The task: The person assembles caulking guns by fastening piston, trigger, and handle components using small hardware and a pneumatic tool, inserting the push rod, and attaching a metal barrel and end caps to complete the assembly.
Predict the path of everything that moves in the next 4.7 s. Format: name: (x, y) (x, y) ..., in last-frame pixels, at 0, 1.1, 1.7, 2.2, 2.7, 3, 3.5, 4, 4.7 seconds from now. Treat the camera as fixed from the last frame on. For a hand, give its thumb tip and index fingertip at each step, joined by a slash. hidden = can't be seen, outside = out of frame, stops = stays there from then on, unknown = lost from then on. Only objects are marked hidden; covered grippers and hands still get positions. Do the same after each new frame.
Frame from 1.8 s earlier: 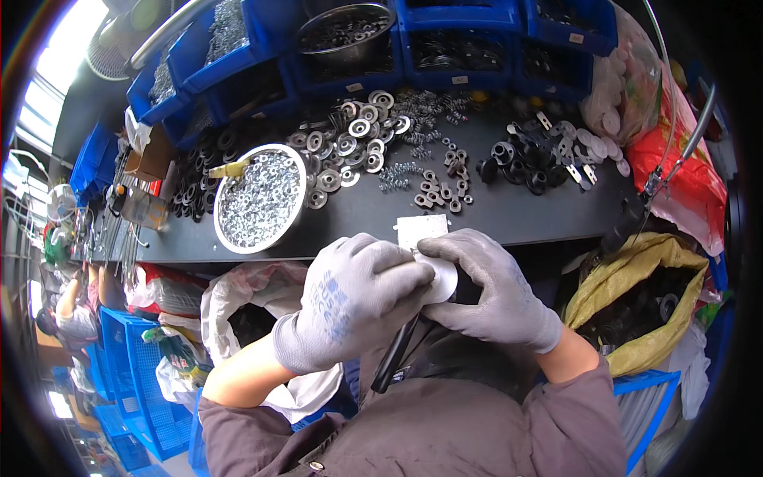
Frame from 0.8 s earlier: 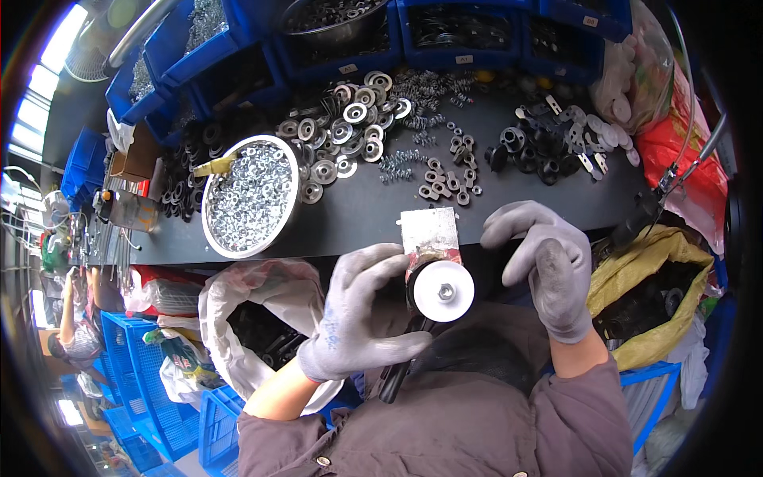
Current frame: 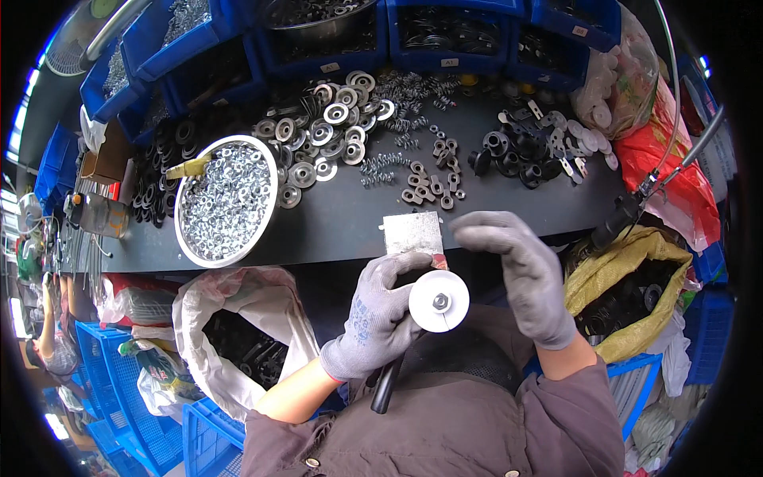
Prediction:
black caulking gun handle assembly with push rod and white piston: (415, 322) (410, 287) (410, 287) (410, 287) (410, 287) (424, 281) (432, 288) (492, 437) (469, 349)
silver metal barrel: hidden hidden hidden hidden hidden (673, 121) (569, 134) hidden (669, 142)
left hand: (438, 316)/(444, 287) (334, 255)/(328, 224) (308, 238)/(303, 210) (306, 267)/(309, 245) (416, 312)/(389, 249) (443, 300)/(416, 237) (464, 301)/(440, 235) (477, 449)/(551, 353) (455, 315)/(448, 243)
right hand: (508, 295)/(469, 240) (646, 381)/(643, 380) (548, 415)/(562, 416) (548, 411)/(562, 406) (693, 389)/(702, 349) (611, 239)/(585, 115) (470, 267)/(475, 185) unknown

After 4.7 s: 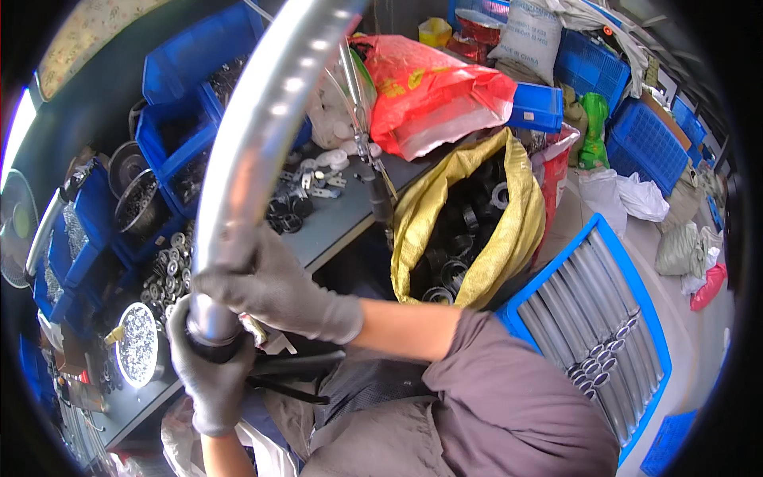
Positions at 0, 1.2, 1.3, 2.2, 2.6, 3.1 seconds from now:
black caulking gun handle assembly with push rod and white piston: (227, 348) (180, 423) (180, 426) (181, 451) (174, 449) (172, 444)
silver metal barrel: (256, 137) (265, 302) (270, 317) (254, 371) (247, 364) (234, 364)
black ribbed end cap: hidden (365, 282) (373, 248) (335, 276) (315, 267) (359, 219)
left hand: (238, 340)/(185, 300) (203, 420)/(166, 395) (201, 425)/(165, 399) (211, 452)/(179, 427) (198, 449)/(167, 426) (207, 438)/(167, 406)
right hand: (210, 276)/(216, 248) (381, 303)/(355, 257) (373, 299)/(334, 248) (336, 282)/(292, 259) (294, 298)/(282, 224) (335, 251)/(331, 208)

